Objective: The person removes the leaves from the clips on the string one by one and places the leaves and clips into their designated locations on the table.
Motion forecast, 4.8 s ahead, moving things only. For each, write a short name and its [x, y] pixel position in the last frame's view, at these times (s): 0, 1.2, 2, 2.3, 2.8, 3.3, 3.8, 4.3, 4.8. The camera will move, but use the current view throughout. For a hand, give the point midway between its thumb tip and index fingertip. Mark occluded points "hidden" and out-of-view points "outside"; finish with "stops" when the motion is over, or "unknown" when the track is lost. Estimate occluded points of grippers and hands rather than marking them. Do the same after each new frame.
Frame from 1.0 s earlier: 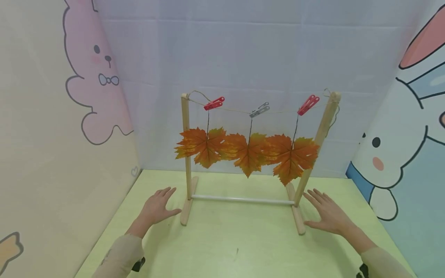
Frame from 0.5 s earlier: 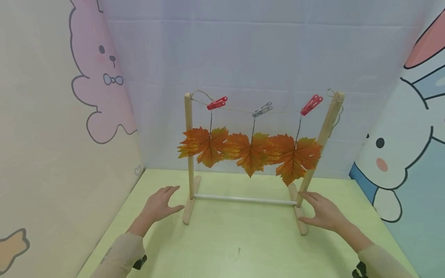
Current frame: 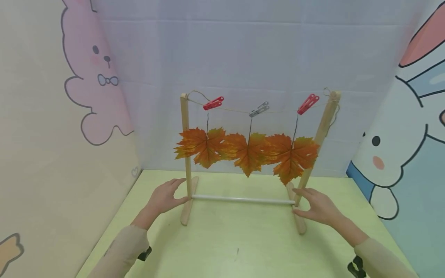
left hand: [186, 189] [195, 164] [199, 142] [201, 135] [202, 125] [206, 122] stops
right hand: [292, 201] [286, 188] [280, 166] [279, 160] [279, 155] [267, 140] [251, 127] [235, 114] [227, 106]

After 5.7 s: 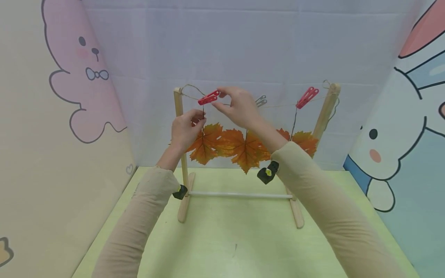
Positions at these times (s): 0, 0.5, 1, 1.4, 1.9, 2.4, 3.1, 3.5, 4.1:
orange maple leaf: [203, 142] [203, 141] [200, 143] [199, 147] [197, 154] [195, 161] [189, 169] [185, 175] [180, 182]
red clothespin: [209, 98] [210, 100] [211, 99] [212, 96] [220, 105] [230, 119] [240, 135] [244, 144] [262, 155]
right hand: [213, 96] [212, 99] [214, 98] [216, 97] [226, 105] [233, 119] [245, 136] [249, 145] [266, 156]

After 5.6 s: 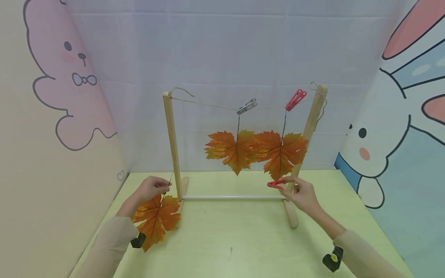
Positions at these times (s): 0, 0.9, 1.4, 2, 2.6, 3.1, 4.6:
orange maple leaf: [157, 219] [156, 225] [156, 229] [156, 233] [157, 234] [156, 237] [155, 239]
red clothespin: [277, 185] [280, 197] [279, 203] [277, 209] [278, 216] [279, 218] [275, 223]
left hand: [169, 187] [166, 196] [165, 198] [166, 202] [167, 207] [168, 211] [169, 219]
right hand: [279, 186] [282, 197] [281, 202] [279, 208] [281, 215] [281, 217] [278, 224]

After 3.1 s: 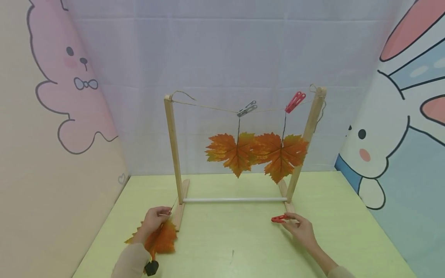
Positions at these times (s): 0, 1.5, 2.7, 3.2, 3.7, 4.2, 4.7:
left hand: [169, 214] [170, 222] [167, 218] [169, 208] [184, 200] [195, 187] [203, 177]
right hand: [282, 219] [280, 225] [280, 224] [282, 212] [278, 200] [268, 180] [265, 160]

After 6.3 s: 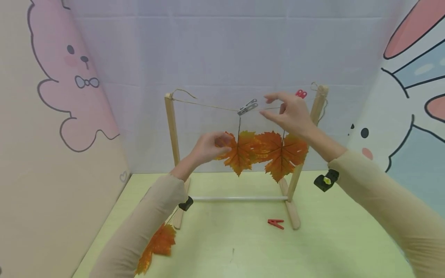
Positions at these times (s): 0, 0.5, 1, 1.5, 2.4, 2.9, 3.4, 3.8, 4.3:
orange maple leaf: [238, 151] [238, 151] [238, 151] [240, 151] [238, 154] [234, 159] [229, 163] [224, 167] [218, 173]
gray clothespin: [248, 107] [248, 107] [248, 107] [248, 108] [251, 107] [251, 103] [252, 101] [250, 106] [254, 119]
left hand: [231, 145] [237, 133] [240, 126] [243, 127] [242, 128] [238, 131] [234, 134] [229, 138] [223, 143]
right hand: [261, 105] [256, 101] [253, 102] [251, 104] [255, 105] [256, 100] [258, 99] [255, 106] [259, 119]

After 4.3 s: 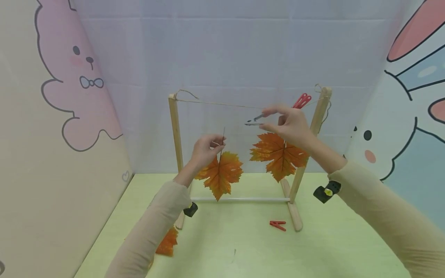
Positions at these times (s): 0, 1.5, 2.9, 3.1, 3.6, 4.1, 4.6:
orange maple leaf: [219, 174] [191, 203] [179, 231] [177, 234] [174, 241] [173, 244] [174, 245]
gray clothespin: [255, 120] [269, 165] [268, 194] [266, 197] [266, 204] [267, 208] [270, 209]
left hand: [224, 144] [200, 171] [193, 197] [192, 199] [190, 205] [189, 210] [189, 213]
right hand: [260, 120] [274, 166] [270, 195] [269, 197] [269, 204] [269, 208] [272, 209]

